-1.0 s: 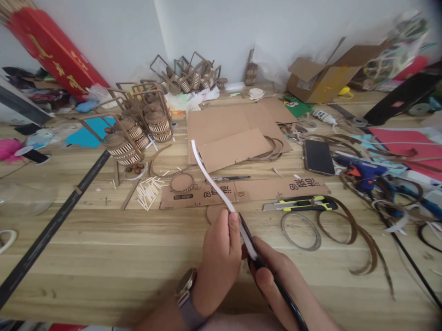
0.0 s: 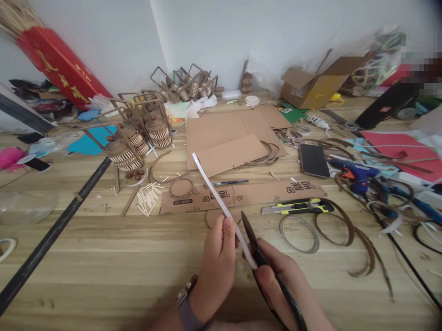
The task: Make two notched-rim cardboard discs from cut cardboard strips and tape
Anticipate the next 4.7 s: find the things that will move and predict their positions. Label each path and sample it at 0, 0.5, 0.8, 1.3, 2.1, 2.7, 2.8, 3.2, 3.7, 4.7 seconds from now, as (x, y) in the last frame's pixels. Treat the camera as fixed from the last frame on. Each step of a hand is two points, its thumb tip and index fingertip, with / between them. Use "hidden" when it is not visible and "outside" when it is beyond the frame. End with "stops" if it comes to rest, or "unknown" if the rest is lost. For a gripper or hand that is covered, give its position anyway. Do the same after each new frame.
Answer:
notched cardboard strip with tape: (225, 210) (227, 225) (235, 224) (230, 236) (243, 242) (262, 272) (249, 264) (224, 224) (235, 231) (235, 235)
black-handled scissors: (264, 264) (266, 244) (284, 233) (284, 233) (284, 233) (284, 233) (284, 233) (279, 230) (293, 251) (270, 275)
left hand: (231, 216)/(235, 236) (231, 230)/(237, 254) (250, 237)/(248, 257) (206, 217)/(206, 220) (210, 281)/(214, 276) (207, 252)/(267, 283) (249, 268)/(257, 266) (228, 223)/(223, 207) (236, 223)/(230, 225) (240, 230)/(237, 239)
right hand: (253, 264)/(246, 263) (273, 242)/(265, 230) (268, 240)/(261, 242) (279, 264)/(287, 290) (292, 213)/(296, 229) (283, 196)/(288, 202) (279, 186)/(276, 194) (287, 236)/(281, 224) (286, 255)/(275, 224) (261, 293)/(248, 264)

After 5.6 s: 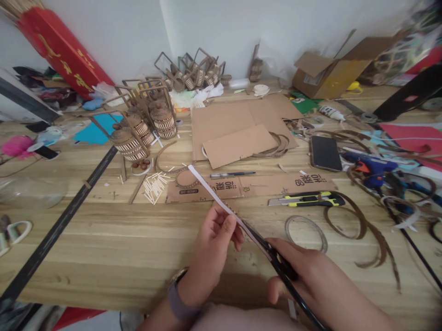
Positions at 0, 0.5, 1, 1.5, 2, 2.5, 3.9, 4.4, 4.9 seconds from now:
notched cardboard strip with tape: (244, 226) (246, 229) (245, 229) (245, 231) (248, 232) (215, 219) (239, 242) (257, 253) (244, 238)
black-handled scissors: (280, 267) (281, 264) (279, 264) (278, 265) (284, 263) (301, 213) (314, 220) stops
plain cardboard disc: (222, 209) (222, 209) (222, 209) (222, 209) (222, 209) (222, 209) (232, 213) (287, 225) (270, 221)
left hand: (240, 214)/(237, 222) (241, 217)/(239, 225) (239, 217)/(238, 226) (239, 221)/(241, 228) (240, 220)/(239, 227) (214, 194)/(212, 201) (224, 214)/(216, 217) (235, 237)/(240, 237) (232, 238)/(230, 245)
right hand: (271, 270)/(263, 263) (265, 275)/(262, 253) (267, 265)/(263, 258) (251, 271)/(266, 259) (261, 258)/(271, 260) (300, 214)/(299, 203) (249, 252)/(251, 244) (285, 226)/(277, 222) (269, 223)/(262, 217)

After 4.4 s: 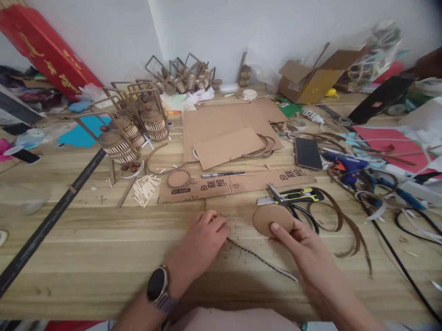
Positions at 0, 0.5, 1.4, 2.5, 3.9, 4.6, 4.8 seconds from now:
notched cardboard strip with tape: (245, 249) (233, 235) (234, 231) (236, 227) (254, 226) (242, 237) (240, 235)
plain cardboard disc: (272, 221) (256, 217) (240, 221) (233, 220) (243, 226) (229, 228) (229, 222)
left hand: (225, 236)/(229, 235) (221, 236)/(220, 244) (224, 237)/(226, 234) (227, 220)/(233, 215) (242, 229)/(244, 230) (219, 217)/(225, 211) (201, 211)/(203, 202)
right hand: (269, 221)/(264, 219) (254, 219)/(249, 214) (242, 224)/(242, 228) (239, 227)/(239, 233) (279, 225)/(279, 228) (264, 219)/(266, 222) (272, 219)/(274, 222)

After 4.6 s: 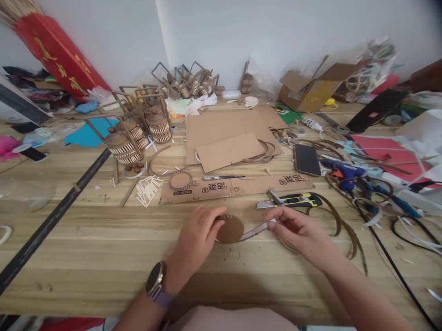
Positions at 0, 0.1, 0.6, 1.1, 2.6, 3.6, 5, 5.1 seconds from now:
notched cardboard strip with tape: (242, 238) (241, 237) (244, 233) (262, 210) (268, 209) stops
left hand: (220, 218)/(227, 212) (204, 211)/(205, 203) (194, 214)/(193, 215) (205, 219)/(203, 229) (231, 226)/(228, 236) (237, 240)/(241, 248) (235, 244)/(241, 250) (235, 243)/(240, 249)
right hand: (264, 222)/(266, 224) (272, 222)/(274, 225) (303, 236)/(308, 244) (316, 206)/(318, 207) (238, 227)/(233, 229) (246, 235)/(244, 243) stops

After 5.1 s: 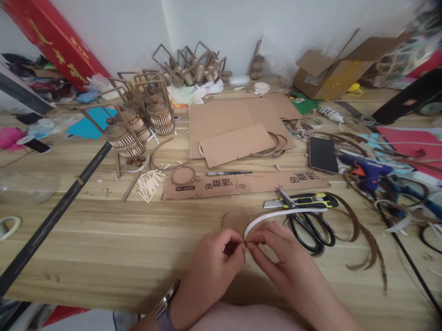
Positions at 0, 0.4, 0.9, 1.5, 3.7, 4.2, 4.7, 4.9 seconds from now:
notched cardboard strip with tape: (280, 212) (280, 214) (279, 215) (280, 215) (266, 245) (265, 246) (264, 247) (258, 251)
left hand: (239, 247)/(245, 254) (240, 248)/(246, 254) (239, 249)/(245, 256) (241, 250)/(247, 257) (221, 246)/(220, 254) (222, 247)/(222, 253) (227, 249)/(230, 242) (225, 249)/(231, 244)

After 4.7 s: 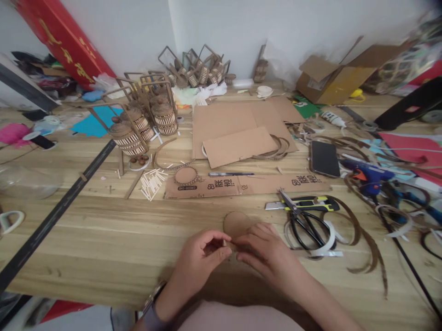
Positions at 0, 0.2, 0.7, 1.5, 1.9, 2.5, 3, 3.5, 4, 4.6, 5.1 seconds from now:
notched cardboard strip with tape: (266, 248) (259, 252) (258, 242) (241, 240) (239, 239) (238, 237) (236, 234) stops
plain cardboard disc: (238, 225) (238, 226) (256, 216) (235, 229) stops
left hand: (229, 248)/(232, 242) (227, 249)/(232, 244) (215, 238)/(219, 232) (205, 234)/(208, 228) (205, 234)/(209, 228) (211, 233)/(215, 228) (215, 233)/(222, 228) (216, 233)/(225, 231) (216, 231)/(220, 239) (218, 227)/(219, 233) (223, 225)/(219, 225)
right hand: (239, 246)/(237, 244) (241, 227)/(246, 215) (256, 214)/(259, 213) (240, 229)/(234, 227) (239, 231)/(231, 229) (239, 232)/(229, 232) (238, 233)/(229, 233) stops

